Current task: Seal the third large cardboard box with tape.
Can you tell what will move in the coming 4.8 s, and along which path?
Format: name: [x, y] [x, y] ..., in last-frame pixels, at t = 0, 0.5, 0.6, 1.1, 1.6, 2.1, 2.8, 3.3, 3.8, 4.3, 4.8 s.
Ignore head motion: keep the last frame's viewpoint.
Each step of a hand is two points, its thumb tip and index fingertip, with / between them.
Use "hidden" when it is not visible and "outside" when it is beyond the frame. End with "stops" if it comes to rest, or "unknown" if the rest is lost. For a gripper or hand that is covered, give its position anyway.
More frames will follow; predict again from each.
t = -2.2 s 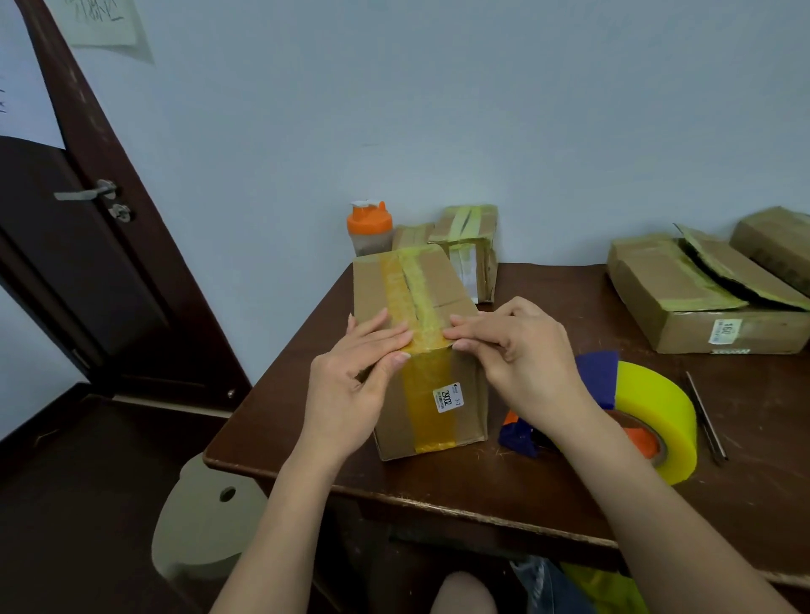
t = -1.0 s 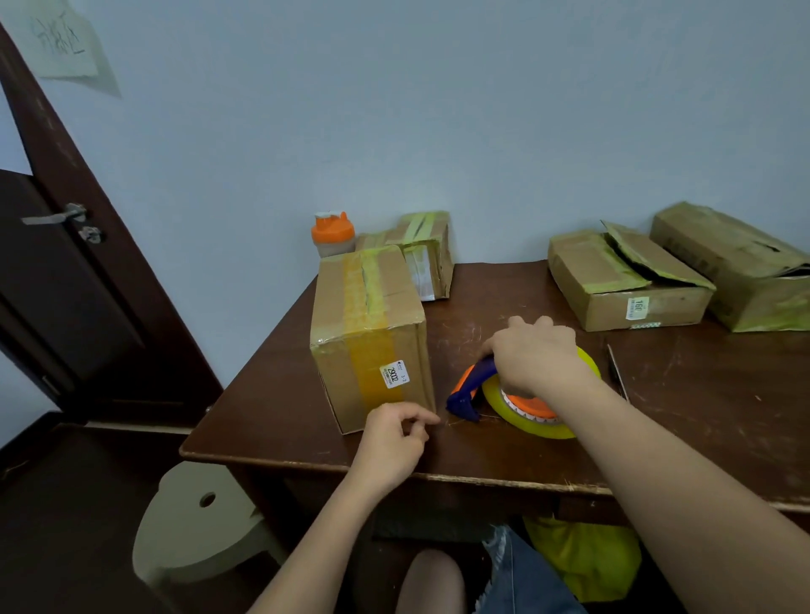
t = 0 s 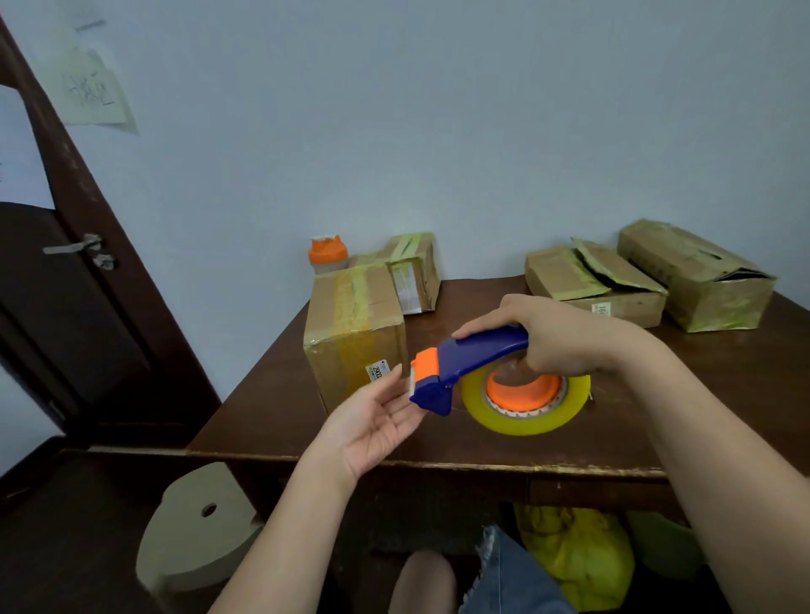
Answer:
blue and orange tape dispenser with yellow roll: [509, 377] [455, 369] [452, 365] [426, 342] [483, 315] [475, 311] [474, 309] [469, 324] [464, 338] [462, 345] [459, 353]
left hand: [410, 372]/[423, 376] [366, 387]/[377, 366] [359, 386]/[373, 366] [315, 338]/[318, 327] [287, 328]/[284, 333] [281, 327]/[283, 332] [282, 327]/[286, 334] [295, 341]/[293, 345] [301, 352]/[312, 349] [301, 355]/[304, 357] [344, 334]/[340, 317]
right hand: [505, 361]/[448, 333] [475, 352]/[412, 317] [473, 350]/[408, 314] [452, 346]/[404, 287] [507, 308]/[458, 271] [503, 301]/[448, 268] [501, 296]/[447, 265] [497, 319]/[446, 284] [479, 340]/[447, 294] [484, 350]/[450, 302] [481, 359]/[447, 309]

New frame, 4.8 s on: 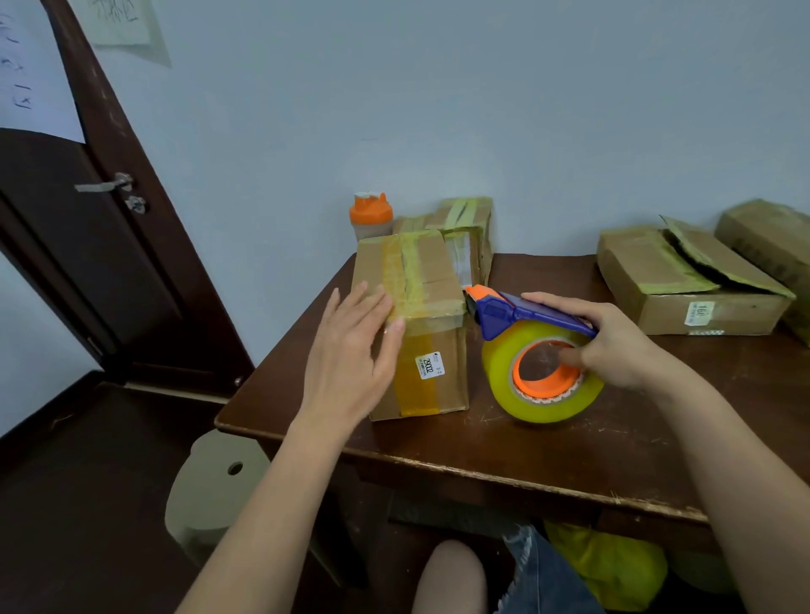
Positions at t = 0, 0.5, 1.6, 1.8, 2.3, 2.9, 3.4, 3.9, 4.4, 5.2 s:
tall cardboard box with orange tape stripe: [411, 323] [403, 321] [375, 314] [382, 317] [397, 315] [388, 314] [382, 315] [366, 321] stops
blue and orange tape dispenser with yellow roll: [537, 353] [531, 357] [477, 372] [497, 370] [558, 397] [538, 374] [561, 404] [566, 389] stops
left hand: [401, 319]/[394, 296] [413, 327]/[420, 302] [404, 308]/[417, 307] [405, 307]/[419, 305] [412, 305]/[428, 305] [415, 342]/[416, 306] [413, 342]/[422, 302] [406, 328]/[405, 266] [311, 303]/[322, 288] [308, 309]/[317, 288]
right hand: [557, 359]/[524, 297] [549, 361]/[514, 299] [473, 381]/[453, 299] [498, 379]/[468, 293] [546, 398]/[503, 321] [528, 350]/[449, 324] [549, 382]/[501, 372] [458, 369]/[450, 322] [439, 314]/[425, 325] [432, 318]/[427, 319]

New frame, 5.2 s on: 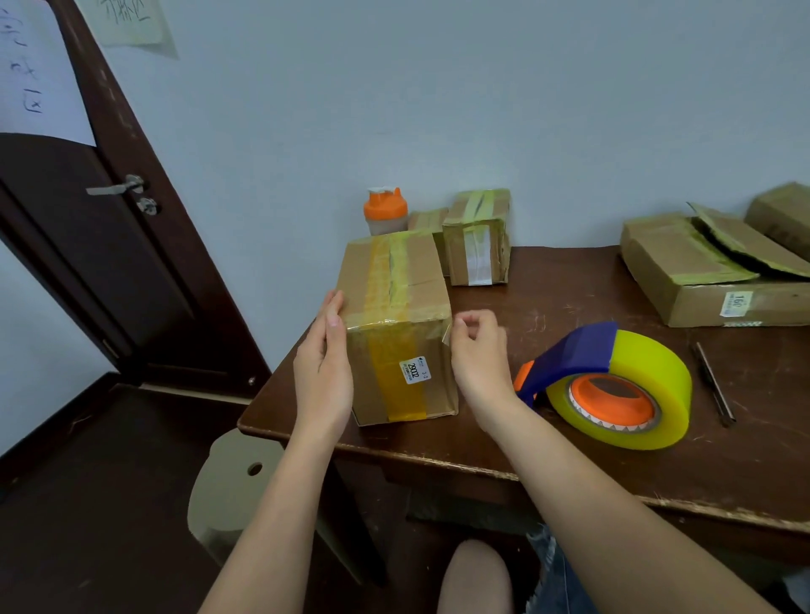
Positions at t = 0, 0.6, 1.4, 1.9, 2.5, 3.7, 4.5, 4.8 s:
left hand: [335, 308]/[342, 286] [369, 290]/[370, 294] [324, 302]/[346, 286] [370, 329]/[363, 299] [377, 330]/[352, 301] [337, 334]/[343, 305] [305, 326]/[336, 304] [327, 327]/[333, 296]
right hand: [460, 315]/[454, 316] [378, 291]/[430, 273] [435, 288]/[410, 284] [403, 323]/[412, 283] [385, 320]/[453, 269] [447, 317]/[453, 281] [474, 320]/[456, 283] [455, 307]/[447, 277]

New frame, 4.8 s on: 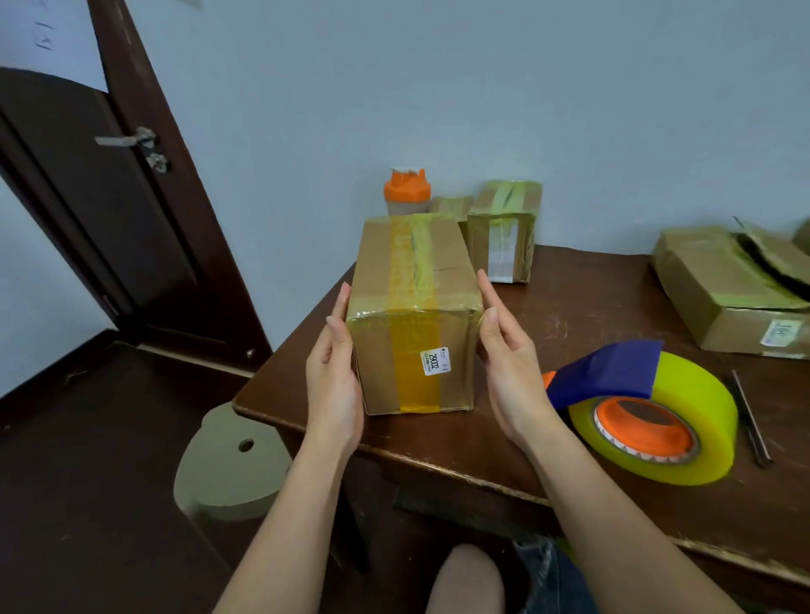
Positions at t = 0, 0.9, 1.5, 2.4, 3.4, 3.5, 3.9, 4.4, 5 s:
tall cardboard box with orange tape stripe: [414, 311] [416, 307] [414, 301] [415, 298] [679, 130] [696, 166] [647, 234] [609, 235] [600, 223]
left hand: [339, 314]/[348, 280] [364, 317]/[361, 289] [393, 307]/[391, 284] [376, 300]/[385, 287] [572, 198]/[563, 154] [592, 211]/[584, 184] [587, 256]/[590, 250] [560, 247]/[554, 272] [556, 229]/[545, 260]
right hand: [482, 307]/[476, 272] [464, 311]/[468, 280] [402, 301]/[399, 283] [451, 301]/[429, 284] [721, 187]/[773, 103] [737, 201]/[796, 130] [701, 256]/[700, 206] [649, 250]/[648, 213] [656, 244]/[662, 196]

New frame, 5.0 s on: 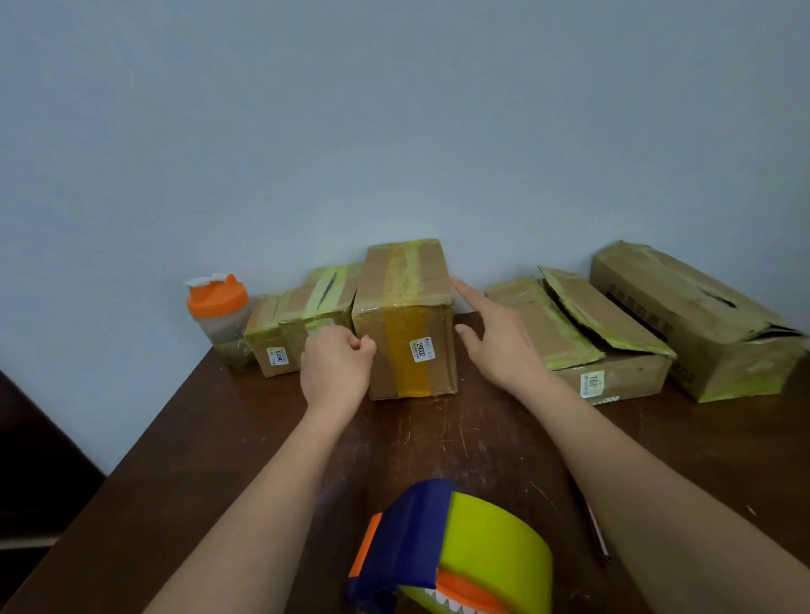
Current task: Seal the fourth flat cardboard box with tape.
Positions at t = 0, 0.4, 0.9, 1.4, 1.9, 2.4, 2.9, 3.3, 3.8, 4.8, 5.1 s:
blue and orange tape dispenser with yellow roll: [456, 557] [456, 557] [456, 557] [456, 557] [456, 557] [456, 557] [456, 557] [456, 557] [455, 566] [536, 501] [476, 494]
flat cardboard box with loose flaps: [581, 337] [581, 337] [572, 340] [591, 315] [563, 234] [164, 381] [148, 599] [167, 572] [191, 577] [250, 593] outside
left hand: [364, 329]/[361, 364] [507, 316]/[519, 342] [545, 368]/[547, 356] [548, 335]/[525, 317] [527, 294]/[463, 231] [119, 514]/[25, 416] outside [204, 582]/[227, 532] [258, 568]/[262, 523] [370, 561]/[362, 519] [295, 494]/[334, 508]
right hand: [461, 325]/[452, 277] [642, 365]/[663, 325] [635, 356]/[669, 329] [642, 350]/[670, 340] [697, 292]/[710, 295] [285, 397]/[307, 393] [265, 531]/[264, 525] [329, 522]/[334, 463] outside/[375, 514] [543, 485]/[433, 461] [482, 489]/[366, 454]

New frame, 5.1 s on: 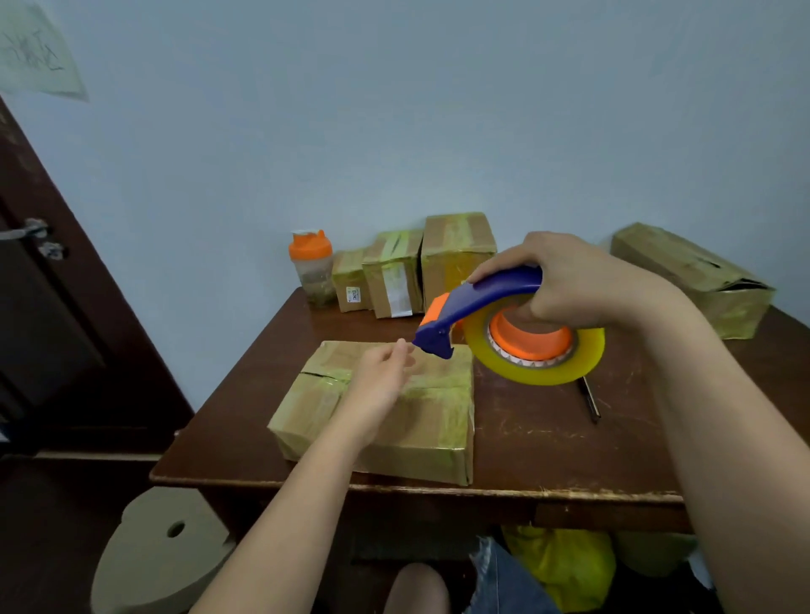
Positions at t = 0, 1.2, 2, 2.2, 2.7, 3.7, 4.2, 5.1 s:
blue and orange tape dispenser with yellow roll: [516, 324] [404, 358] [412, 351] [414, 352] [412, 359] [411, 363] [395, 362] [409, 371]
left hand: [399, 340]/[420, 355] [330, 349]/[336, 354] [259, 347]/[269, 360] [263, 361]/[274, 372] [275, 367]/[281, 381] [303, 365]/[316, 362] [299, 371]/[305, 352] [297, 362]/[314, 351]
right hand: [523, 303]/[464, 280] [400, 349]/[365, 314] [421, 336]/[370, 304] [422, 331]/[367, 309] [412, 335]/[361, 315] [403, 337]/[356, 323] [394, 340]/[350, 316] [410, 364]/[370, 317]

